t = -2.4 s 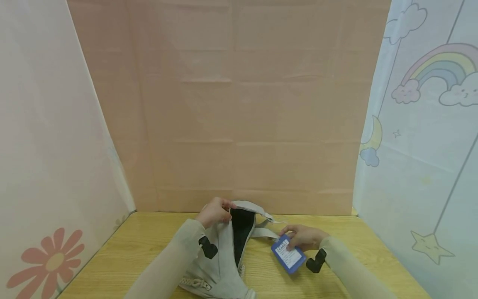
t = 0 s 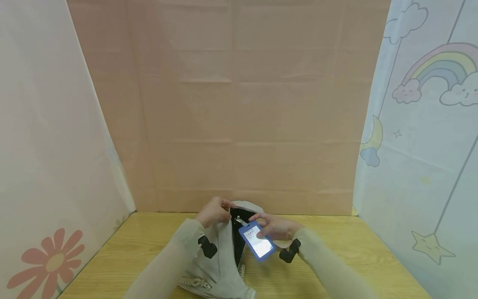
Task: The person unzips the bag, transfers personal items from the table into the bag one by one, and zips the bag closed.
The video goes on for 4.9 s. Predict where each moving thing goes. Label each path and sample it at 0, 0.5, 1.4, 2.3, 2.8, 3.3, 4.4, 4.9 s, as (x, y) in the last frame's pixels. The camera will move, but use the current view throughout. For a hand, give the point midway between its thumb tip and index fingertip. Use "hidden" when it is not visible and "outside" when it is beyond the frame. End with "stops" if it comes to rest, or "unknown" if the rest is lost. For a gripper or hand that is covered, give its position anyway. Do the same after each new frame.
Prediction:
blue ID card holder: (258, 241) (244, 235) (234, 242) hidden hidden hidden hidden hidden
right hand: (257, 232) (243, 227) (228, 232) (227, 236) (229, 239) (239, 237) (248, 274) (252, 272)

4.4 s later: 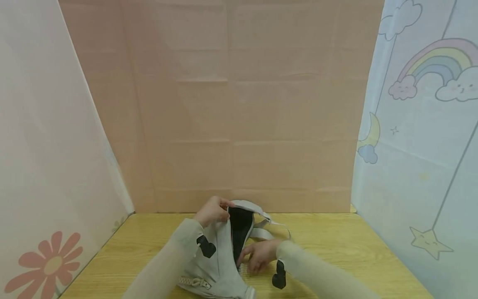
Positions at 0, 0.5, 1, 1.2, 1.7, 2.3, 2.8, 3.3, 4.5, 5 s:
left hand: (234, 215) (234, 215) (234, 215) (234, 215) (234, 214) (236, 211) (242, 247) (243, 268) (251, 274) (251, 273)
right hand: (248, 274) (252, 272) (257, 263) (256, 269) (252, 271) (251, 266) (251, 260) (253, 260) stops

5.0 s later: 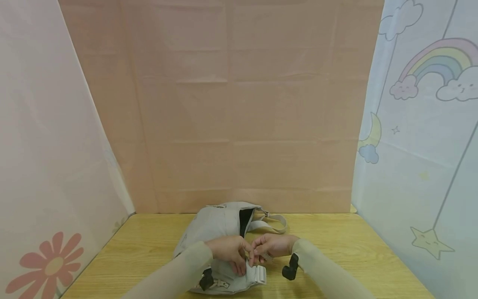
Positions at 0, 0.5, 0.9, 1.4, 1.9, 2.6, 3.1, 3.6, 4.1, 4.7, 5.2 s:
right hand: (257, 259) (257, 259) (257, 259) (257, 261) (256, 261) (258, 258) (257, 252) (254, 245) (253, 242) (255, 238) (257, 230)

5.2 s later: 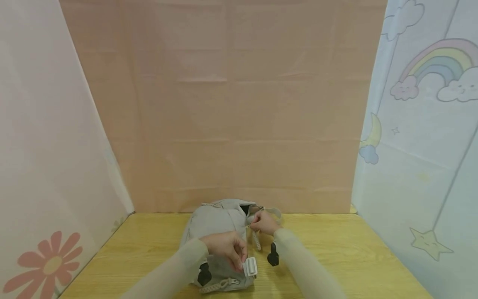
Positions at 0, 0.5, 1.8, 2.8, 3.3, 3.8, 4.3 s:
left hand: (245, 271) (245, 271) (253, 250) (250, 252) stops
right hand: (256, 229) (255, 222) (256, 225) (257, 225) (259, 221) (272, 210) (275, 206)

